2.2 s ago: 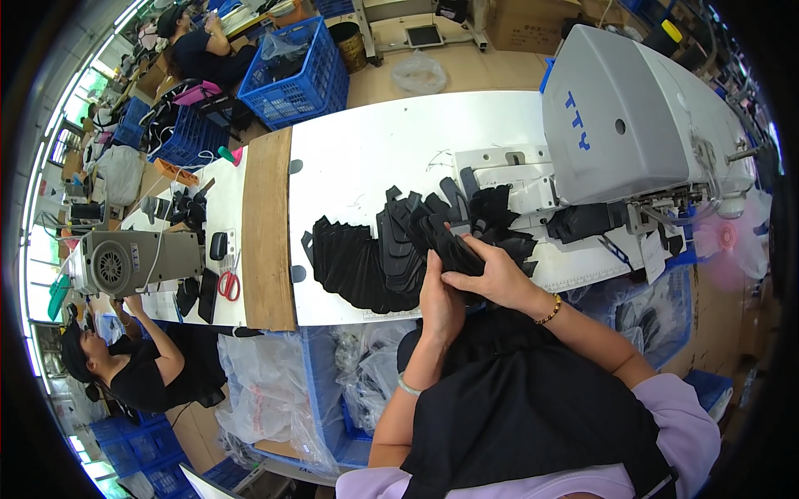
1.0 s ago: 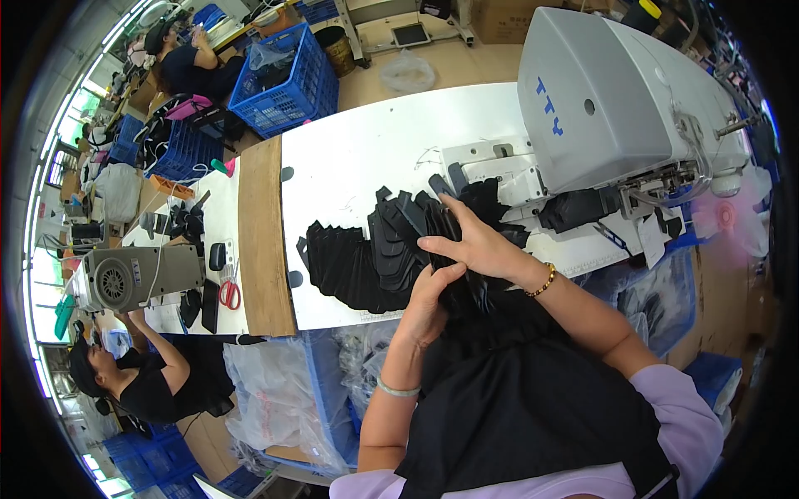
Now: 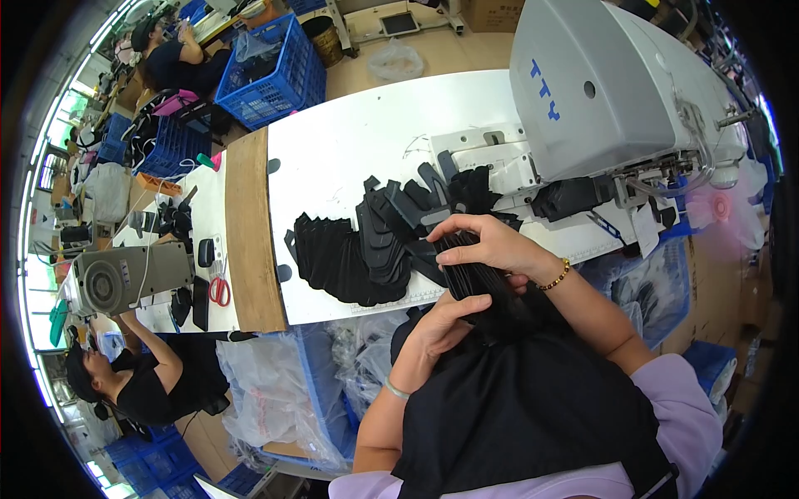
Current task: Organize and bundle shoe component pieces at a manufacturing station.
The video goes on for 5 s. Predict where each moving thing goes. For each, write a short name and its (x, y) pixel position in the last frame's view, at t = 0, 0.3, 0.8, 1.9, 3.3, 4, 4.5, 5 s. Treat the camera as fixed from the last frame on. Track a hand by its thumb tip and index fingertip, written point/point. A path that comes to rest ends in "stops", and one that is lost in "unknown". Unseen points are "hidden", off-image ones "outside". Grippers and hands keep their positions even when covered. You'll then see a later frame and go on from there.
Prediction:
stack of black shoe pieces: (477, 281) (475, 265) (400, 294) (388, 264) (360, 260) (406, 229) (423, 251) (286, 334)
left hand: (492, 300)/(509, 272) (506, 293)/(511, 275) (380, 298)/(390, 258) (425, 293)/(414, 271) (395, 279)/(384, 250) (440, 251)/(437, 229) (428, 255)/(446, 227) (256, 353)/(256, 318)
right hand: (442, 259)/(434, 243) (452, 249)/(441, 234) (480, 208)/(477, 200) (418, 269)/(412, 267) (474, 249)/(456, 232) (445, 169)/(421, 185) (405, 201)/(390, 201) (446, 268)/(447, 257)

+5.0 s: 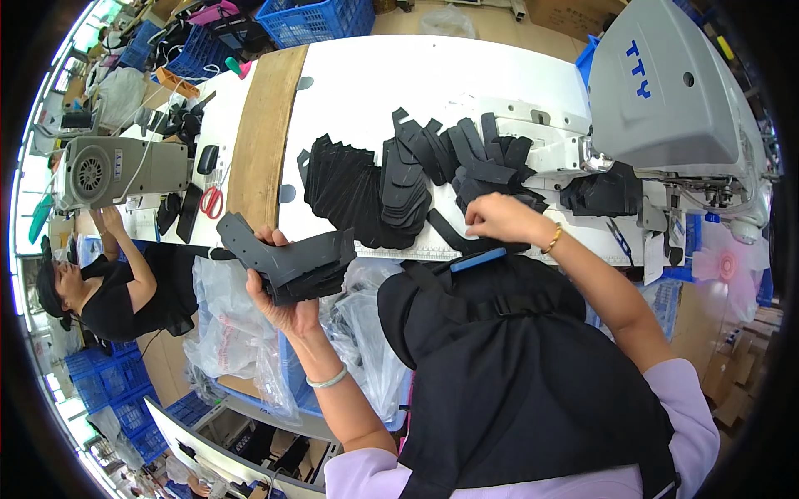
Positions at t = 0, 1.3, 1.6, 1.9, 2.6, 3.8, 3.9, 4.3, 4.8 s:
stack of black shoe pieces: (290, 259) (427, 240) (437, 244) (408, 253) (395, 270) (419, 268) (431, 257) stops
handful of black shoe pieces: hidden hidden (500, 212) (500, 212) (500, 212) (497, 212) (502, 198) (487, 192) (482, 182)
left hand: (250, 275)/(259, 234) (437, 245)/(440, 235) (451, 263)/(459, 242) (421, 273)/(428, 247) (383, 273)/(396, 250) (416, 269)/(431, 248) (427, 259)/(437, 240) (433, 232)/(447, 234) (436, 242)/(443, 240)
right hand: (471, 234)/(474, 223) (449, 246)/(451, 231) (428, 231)/(429, 193) (434, 201)/(432, 193) (536, 261)/(536, 260) (476, 173)/(488, 151) (489, 216)/(499, 197) (470, 216)/(494, 181) (458, 202)/(492, 185)

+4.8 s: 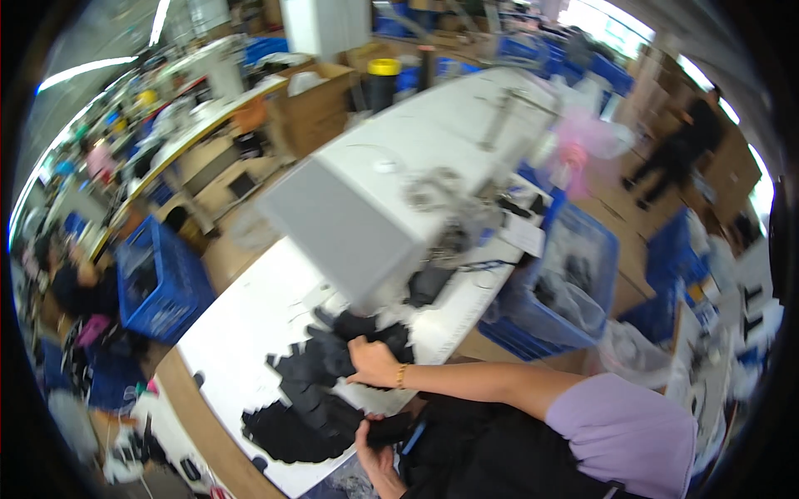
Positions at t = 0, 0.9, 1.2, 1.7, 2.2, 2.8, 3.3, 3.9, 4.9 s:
stack of black shoe pieces: (375, 430) (360, 395) (348, 414) (347, 419) (348, 421) (343, 437) (406, 434) (408, 429) (359, 470)
handful of black shoe pieces: (350, 356) (346, 332) (349, 376) (340, 383) (352, 394) hidden hidden hidden hidden
left hand: (362, 423)/(365, 415) (377, 388)/(368, 381) (353, 416)/(355, 400) (366, 415)/(362, 400) (375, 419)/(362, 404) (377, 445)/(355, 420) (414, 461)/(409, 442) (423, 480)/(419, 424) (392, 485)/(375, 444)
right hand: (350, 381)/(358, 348) (326, 336)/(334, 300) (322, 373)/(318, 364) (325, 381)/(331, 353) (339, 410)/(344, 391) (343, 418)/(341, 395) (395, 428)/(388, 390) (399, 420)/(387, 391) (359, 459)/(336, 434)

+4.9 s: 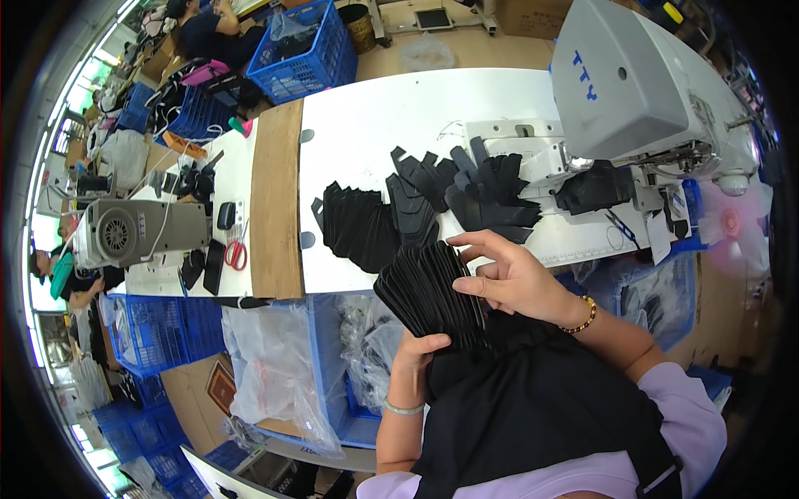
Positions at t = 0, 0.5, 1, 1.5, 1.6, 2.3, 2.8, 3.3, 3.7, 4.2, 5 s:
stack of black shoe pieces: (434, 297) (436, 317) (442, 316) (450, 317) (450, 317) (452, 313) (458, 309) (466, 307) (464, 307) (470, 305) (472, 310)
left hand: (444, 337)/(456, 287) (449, 358)/(461, 302) (457, 354)/(464, 300) (462, 360)/(464, 307) (464, 361)/(463, 310) (468, 356)/(471, 305) (467, 352)/(459, 312) (473, 353)/(465, 309) (476, 349)/(469, 308) unknown
right hand: (463, 281)/(453, 243) (473, 286)/(452, 252) (482, 289)/(466, 256) (476, 303)/(480, 263) (477, 302)/(480, 262) (480, 294)/(478, 258) (500, 277)/(471, 257) (503, 278)/(477, 262) (507, 284)/(488, 271) (484, 284)/(496, 268) (493, 290)/(485, 273)

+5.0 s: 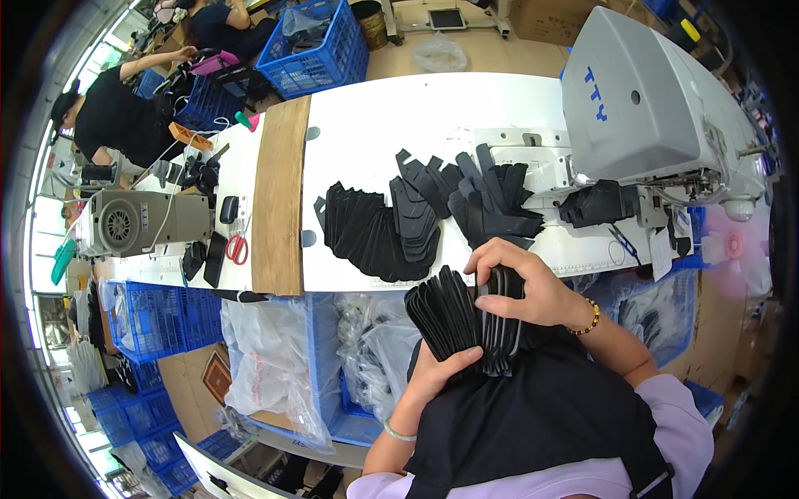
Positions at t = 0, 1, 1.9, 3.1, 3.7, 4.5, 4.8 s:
stack of black shoe pieces: (464, 317) (467, 316) (473, 314) (411, 314) (375, 359) (413, 283) (434, 259)
bundle of black curved shoe pieces: hidden hidden hidden (482, 311) (332, 156) (335, 147) (335, 147)
left hand: (475, 350)/(466, 317) (480, 350)/(472, 317) (486, 350)/(472, 314) (440, 327)/(453, 301) (391, 353)/(389, 347) (426, 280)/(429, 277) (453, 261)/(452, 251)
right hand: (486, 300)/(479, 282) (493, 293)/(462, 262) (473, 301)/(481, 262) (466, 265)/(473, 259) (339, 117)/(349, 116) (503, 257)/(506, 253) (478, 246)/(492, 222)

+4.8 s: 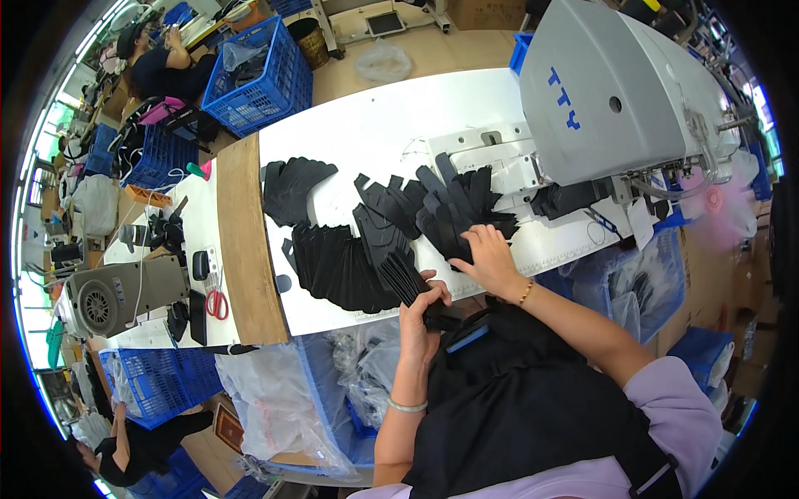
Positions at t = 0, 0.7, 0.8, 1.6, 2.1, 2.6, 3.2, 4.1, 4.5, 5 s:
stack of black shoe pieces: (415, 289) (413, 312) (416, 301) (418, 278) (440, 254) (430, 260) (462, 279) (468, 319) (464, 322) (461, 326)
left hand: (435, 288)/(431, 277) (428, 300)/(427, 296) (435, 295)/(433, 293) (435, 266)/(434, 262) (452, 258)/(459, 248) (453, 272)/(450, 256) (483, 297)/(477, 281) (497, 348)/(484, 316) (492, 347)/(474, 314) (490, 348)/(478, 326)
right hand: (456, 262)/(466, 235) (442, 252)/(458, 225) (443, 249)/(458, 223) (458, 222)/(457, 216) (436, 224)/(457, 218) (448, 252)/(453, 239) (458, 273)/(451, 252) (465, 333)/(456, 278) (464, 322)/(451, 277) (482, 331)/(464, 278)

